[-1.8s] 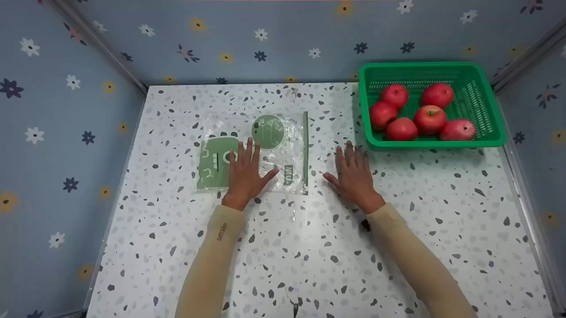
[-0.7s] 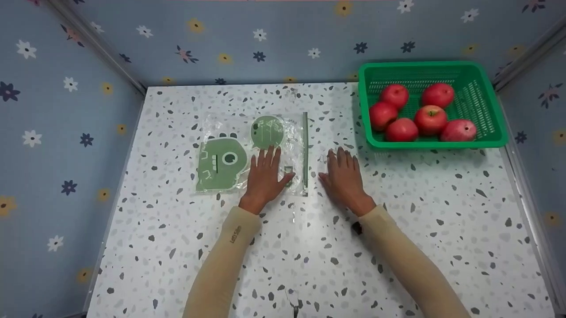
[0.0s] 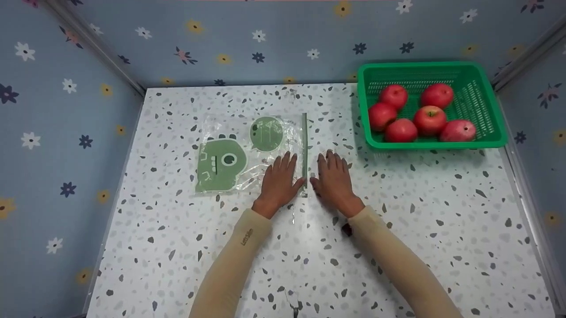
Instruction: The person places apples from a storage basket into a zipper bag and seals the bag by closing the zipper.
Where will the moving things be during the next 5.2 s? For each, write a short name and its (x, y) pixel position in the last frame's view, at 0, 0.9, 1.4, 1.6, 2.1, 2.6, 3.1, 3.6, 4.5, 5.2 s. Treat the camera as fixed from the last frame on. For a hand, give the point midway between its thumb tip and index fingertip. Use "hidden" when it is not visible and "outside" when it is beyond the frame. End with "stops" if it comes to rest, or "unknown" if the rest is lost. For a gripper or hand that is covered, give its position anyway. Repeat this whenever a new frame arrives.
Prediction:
right hand: (310, 162) (302, 166) (299, 169) (298, 167) (302, 158) (306, 157) (306, 156) (309, 146) (326, 137) (351, 124)

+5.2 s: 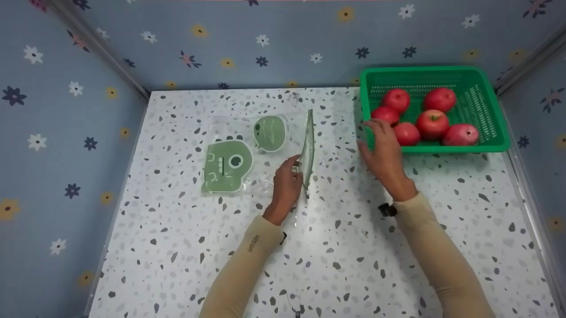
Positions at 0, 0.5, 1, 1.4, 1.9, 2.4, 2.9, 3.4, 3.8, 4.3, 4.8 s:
right hand: (354, 128) (372, 123) (388, 119) (398, 120) (400, 124) (396, 132) (396, 130) (397, 129) (398, 130) (398, 125) (396, 120)

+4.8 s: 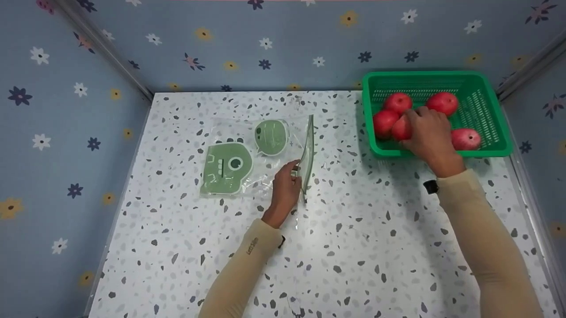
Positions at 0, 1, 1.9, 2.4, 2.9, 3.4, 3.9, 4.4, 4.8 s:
red apple: (407, 128) (388, 127) (359, 142) (345, 149) (331, 158) (320, 162) (316, 163) (316, 161) (317, 159)
right hand: (397, 124) (379, 122) (350, 137) (336, 146) (323, 154) (312, 158) (309, 160) (310, 157) (310, 153)

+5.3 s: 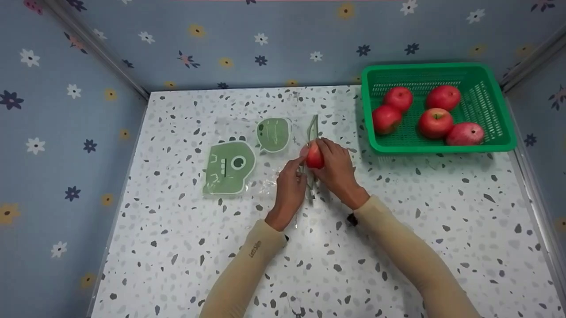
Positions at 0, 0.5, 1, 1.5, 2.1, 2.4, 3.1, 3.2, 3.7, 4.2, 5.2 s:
red apple: (314, 155) (311, 153) (313, 155) (307, 151) (305, 146) (304, 144) stops
right hand: (307, 149) (308, 148) (310, 151) (308, 148) (309, 145) (312, 143) (313, 141) (313, 141) (323, 141) (344, 130) (388, 110)

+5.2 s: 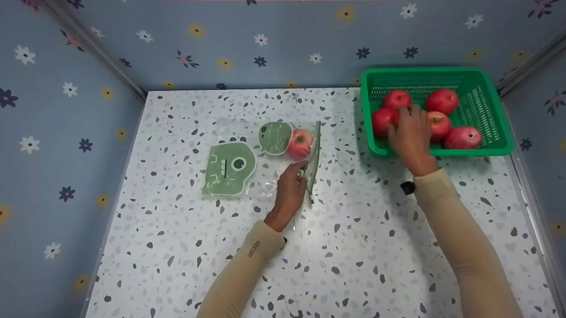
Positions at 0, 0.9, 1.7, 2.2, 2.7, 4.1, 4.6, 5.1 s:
red apple: (385, 122) (384, 122) (384, 122) (384, 122) (385, 123) (375, 119) (359, 129) (343, 147)
right hand: (387, 113) (383, 117) (378, 117) (378, 117) (379, 119) (370, 115) (354, 127) (337, 144)

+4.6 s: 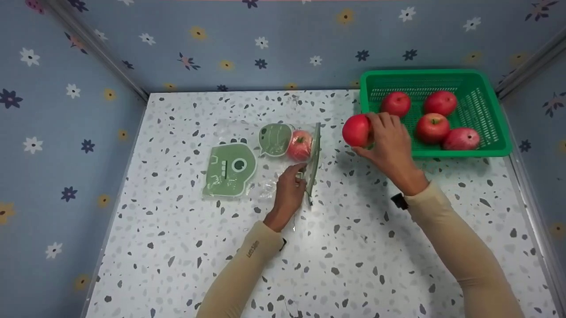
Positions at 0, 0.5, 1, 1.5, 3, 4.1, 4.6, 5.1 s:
red apple: (358, 131) (342, 148) (331, 160) (323, 166) (316, 169) (312, 168) (305, 166) (303, 165)
right hand: (353, 128) (337, 145) (326, 156) (319, 162) (309, 165) (305, 163) stops

